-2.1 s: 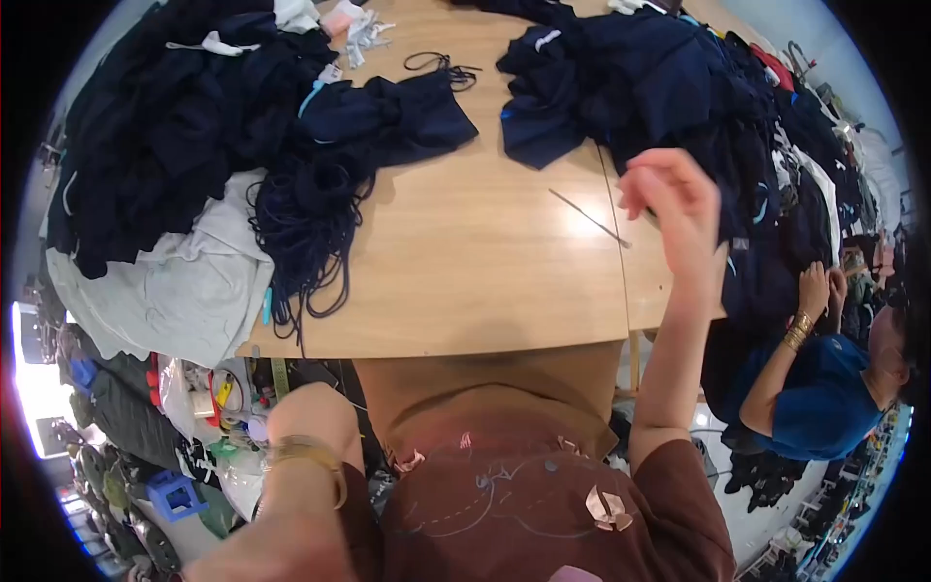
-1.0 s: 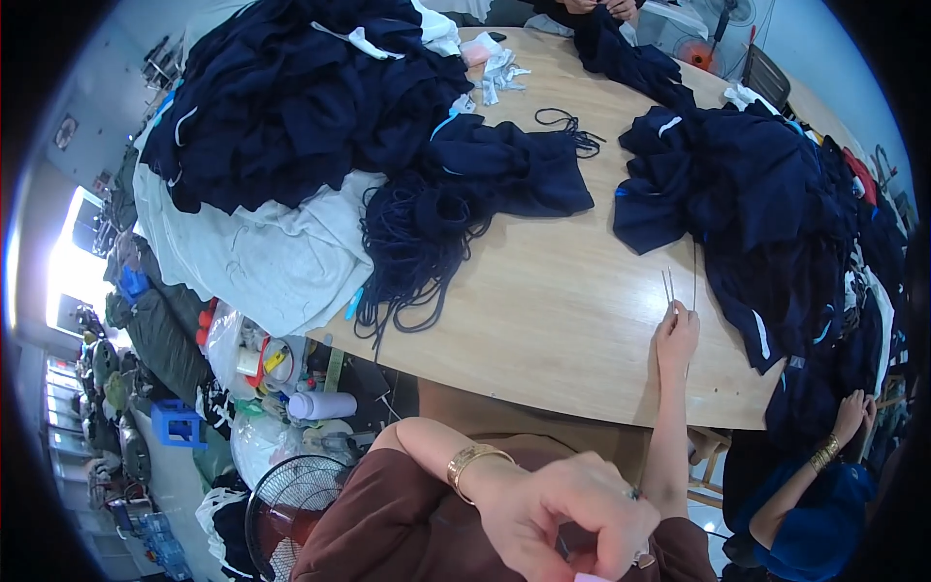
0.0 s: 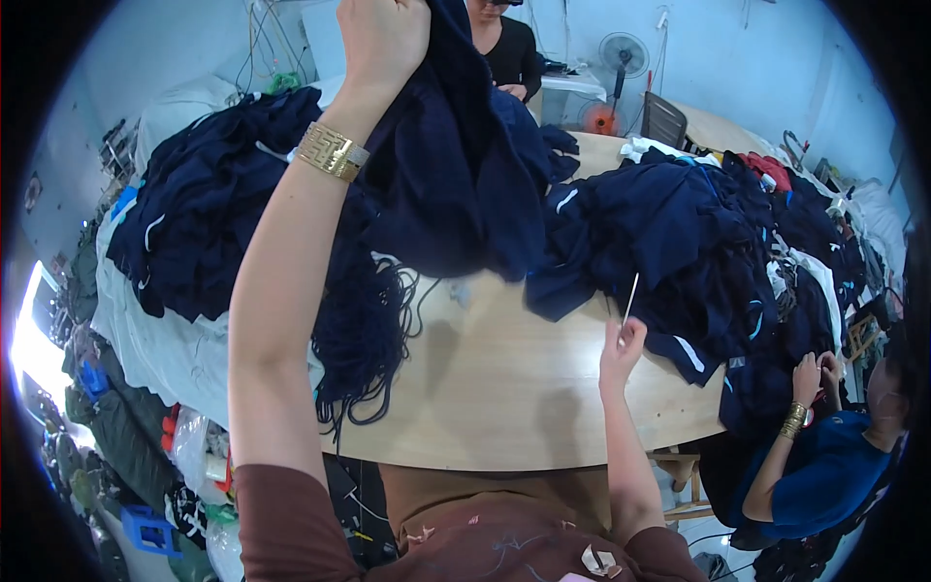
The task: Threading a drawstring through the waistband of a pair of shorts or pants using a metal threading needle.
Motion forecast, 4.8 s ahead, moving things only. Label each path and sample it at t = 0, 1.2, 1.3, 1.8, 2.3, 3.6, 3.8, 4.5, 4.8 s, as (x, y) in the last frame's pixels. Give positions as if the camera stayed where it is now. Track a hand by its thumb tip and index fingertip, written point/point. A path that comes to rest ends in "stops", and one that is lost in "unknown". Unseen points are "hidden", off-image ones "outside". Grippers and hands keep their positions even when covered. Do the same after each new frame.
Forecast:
metal threading needle: (628, 308) (710, 239) (753, 232) (659, 311) (670, 355) (631, 369) (629, 365) (661, 362) (632, 364)
navy shorts: (458, 167) (534, 284) (554, 299) (549, 371) (559, 377) (552, 380) (552, 379) (550, 377) (562, 379)
left hand: outside (480, 163)/(494, 159) (461, 217)/(480, 174) (482, 315)/(477, 289) (472, 376)/(484, 342) (500, 400)/(505, 345) (508, 389)/(515, 348) (524, 385)/(515, 385) (543, 379)/(537, 380)
right hand: (611, 323)/(623, 320) (695, 262)/(707, 275) (724, 259)/(737, 268) (665, 345)/(662, 333) (662, 381)/(668, 375) (622, 388)/(630, 385) (625, 384)/(631, 382) (628, 387)/(641, 369) (599, 385)/(599, 377)

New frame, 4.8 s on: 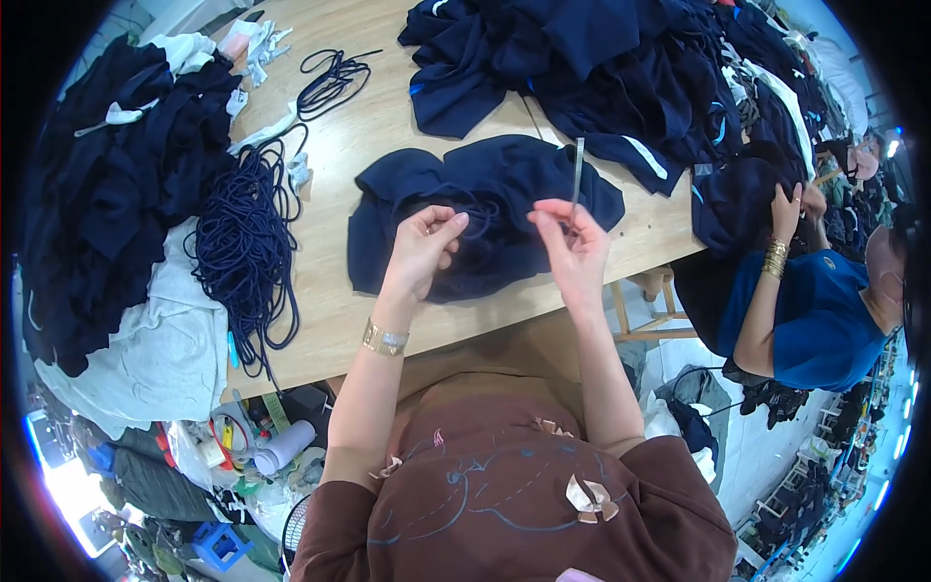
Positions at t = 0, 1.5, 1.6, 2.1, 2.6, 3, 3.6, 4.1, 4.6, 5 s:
metal threading needle: (576, 182) (527, 220) (530, 218) (533, 198) (507, 198) (514, 191) (503, 210) (493, 226) (498, 234) (508, 211)
navy shorts: (487, 215) (482, 220) (481, 221) (481, 217) (490, 216) (484, 211) (463, 229) (468, 223) (472, 231) (469, 232)
left hand: (462, 222)/(456, 223) (485, 253)/(484, 259) (491, 252)/(490, 260) (499, 236)/(501, 249) (503, 224)/(506, 239) (498, 226)/(499, 239) (432, 221)/(437, 221) (451, 246)/(431, 222) (438, 247)/(429, 229) (433, 247)/(433, 242)
right hand: (537, 217)/(534, 206) (518, 247)/(511, 251) (522, 247)/(516, 249) (519, 234)/(519, 239) (508, 231)/(513, 230) (514, 224)/(517, 225) (502, 243)/(509, 237) (493, 261)/(495, 247) (495, 273)/(496, 257) (489, 249)/(490, 245)

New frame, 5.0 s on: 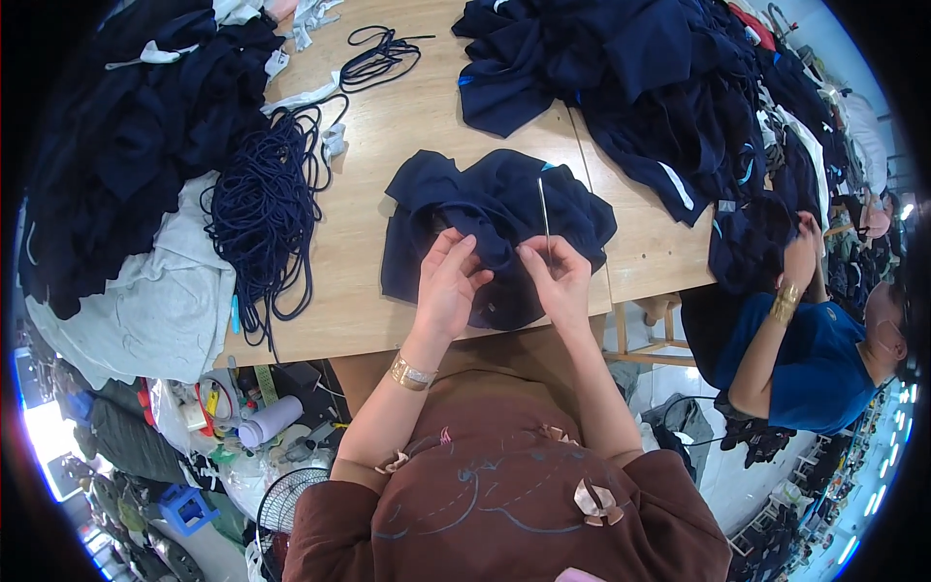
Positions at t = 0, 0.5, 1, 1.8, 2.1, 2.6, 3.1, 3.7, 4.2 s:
metal threading needle: (545, 215) (500, 205) (681, 242) (689, 272) (659, 257) (602, 231) (505, 238) (478, 226) (486, 229)
navy shorts: (498, 230) (496, 226) (572, 202) (662, 171) (662, 171) (662, 171) hidden hidden hidden
left hand: (468, 238)/(468, 233) (474, 245)/(466, 244) (634, 106)/(634, 113) (684, 214)/(680, 214) (675, 225)/(674, 220) (366, 147)/(364, 138) unknown
right hand: (522, 250)/(522, 245) (494, 237)/(500, 237) (651, 244)/(648, 241) (661, 273)/(665, 267) (640, 259)/(642, 250) (582, 244)/(584, 232) (515, 245)/(514, 239) (491, 234)/(493, 229) (499, 242)/(501, 235)

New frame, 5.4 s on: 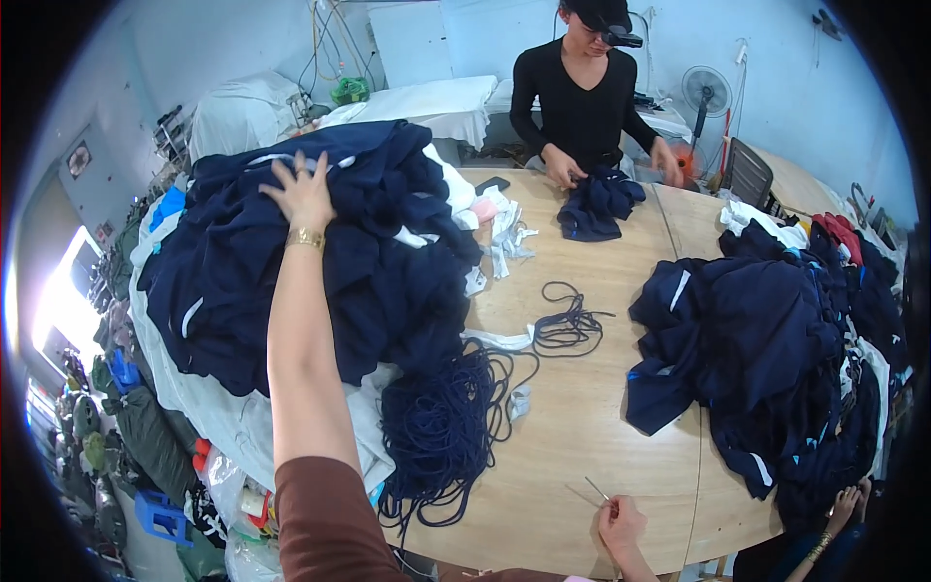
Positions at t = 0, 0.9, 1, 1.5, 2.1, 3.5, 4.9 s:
metal threading needle: (601, 493) (582, 442) (580, 436) (569, 408) (568, 409) (633, 458) hidden
navy garment with white label: (327, 175) (493, 404) (585, 423) (580, 504) (580, 504) hidden hidden
navy pants: hidden (386, 161) (386, 161) (386, 161) (391, 169) (568, 484) (666, 417)
left hand: (320, 210)/(321, 159) (603, 459)/(605, 417) (587, 444)/(598, 396) (443, 250)/(434, 201) (393, 207)/(394, 194) unknown
right hand: (608, 505)/(612, 502) (630, 480)/(626, 484) (670, 427)/(665, 432) (580, 411)/(588, 410) (578, 415)/(587, 416) (624, 475)/(635, 466) (908, 316)/(904, 349)

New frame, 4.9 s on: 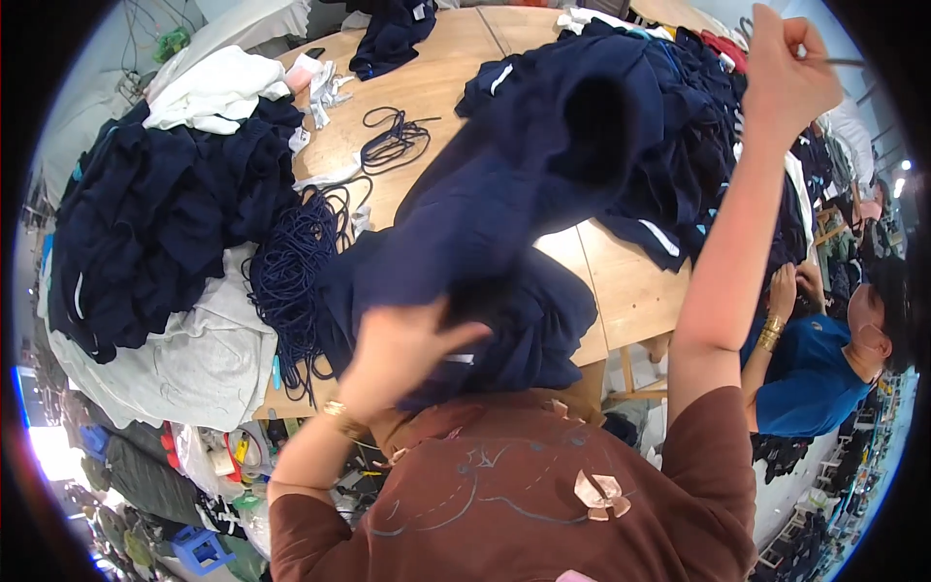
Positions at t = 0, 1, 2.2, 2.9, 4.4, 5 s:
metal threading needle: (826, 60) hidden (557, 250) (591, 208) (652, 179) (718, 214)
navy pants: (509, 189) (605, 100) stops
navy pants with white stripes: hidden (370, 251) (450, 281) (460, 270) stops
left hand: (477, 329)/(435, 315) (241, 124)/(198, 148) (359, 333)/(365, 315) (288, 308)/(278, 306) (274, 168)/(285, 172) (254, 255)/(256, 279)
right hand: (764, 17)/(774, 49) (404, 203)/(389, 178) (549, 279)/(557, 283) (575, 229)/(581, 235) (672, 221)/(665, 199) (692, 211)/(682, 218)

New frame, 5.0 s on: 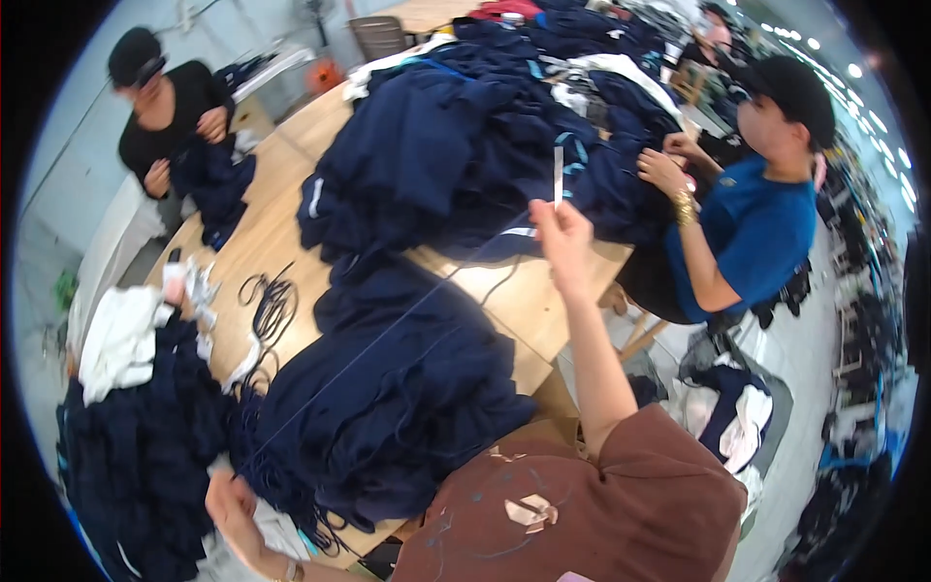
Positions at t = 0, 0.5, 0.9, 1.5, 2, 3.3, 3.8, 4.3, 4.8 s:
metal threading needle: (557, 186) (447, 281) (490, 282) (462, 307) (527, 244) (423, 217) (291, 284) (411, 106) (339, 300)
navy pants with white stripes: (386, 378) (386, 378) (386, 378) (386, 378) (386, 378) (341, 329) (379, 271) (422, 212) (468, 156)
navy drawstring: (400, 320) (387, 365) (411, 347) (374, 361) (417, 363) (373, 365) (385, 351) (397, 336) (502, 308)
left hand: (222, 476)/(235, 492) (309, 413)/(300, 419) (419, 370)/(403, 350) (414, 374)/(396, 354) (367, 371)/(369, 366) (257, 246)/(264, 225) unknown
right hand: (531, 204)/(527, 216) (435, 282)/(420, 310) (475, 280)/(450, 305) (441, 315)/(428, 333) (500, 281)/(481, 285) (420, 269)/(424, 253) (320, 323)/(322, 303) (418, 160)/(422, 155) (336, 300)/(328, 285)

